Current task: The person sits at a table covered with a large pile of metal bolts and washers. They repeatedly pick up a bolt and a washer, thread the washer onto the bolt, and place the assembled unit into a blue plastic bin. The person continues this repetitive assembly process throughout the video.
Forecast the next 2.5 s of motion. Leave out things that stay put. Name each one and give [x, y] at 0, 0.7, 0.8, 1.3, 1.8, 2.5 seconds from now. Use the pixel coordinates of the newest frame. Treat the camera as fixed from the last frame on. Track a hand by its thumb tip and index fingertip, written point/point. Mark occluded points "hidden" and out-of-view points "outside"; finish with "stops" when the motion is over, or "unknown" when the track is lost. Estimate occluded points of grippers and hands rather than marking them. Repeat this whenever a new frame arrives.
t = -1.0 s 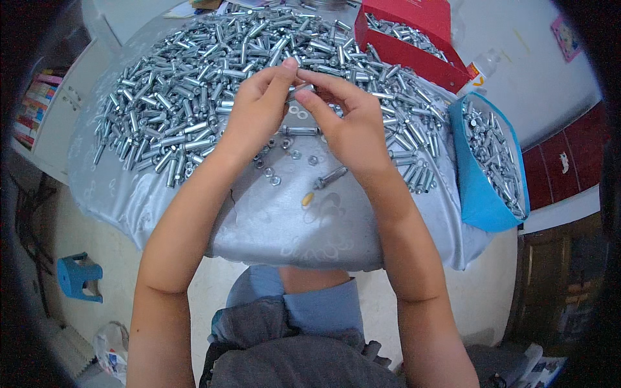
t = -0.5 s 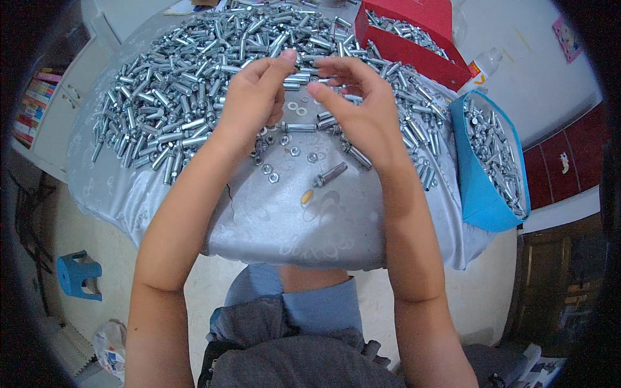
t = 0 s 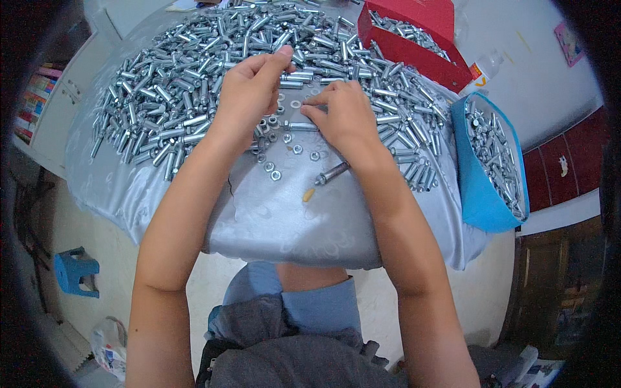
small flat metal washer: [303, 108] [312, 80] [311, 82] [306, 86] hidden hidden
left hand: [288, 49]/[292, 72] [303, 64]/[289, 85] [303, 68]/[289, 87] [304, 70]/[297, 91] [297, 62]/[300, 85] [295, 66]/[297, 85]
right hand: [308, 109]/[313, 105] [316, 79]/[312, 77] [315, 79]/[311, 78] [295, 97]/[301, 85] [331, 93]/[331, 84] [309, 106]/[314, 99]

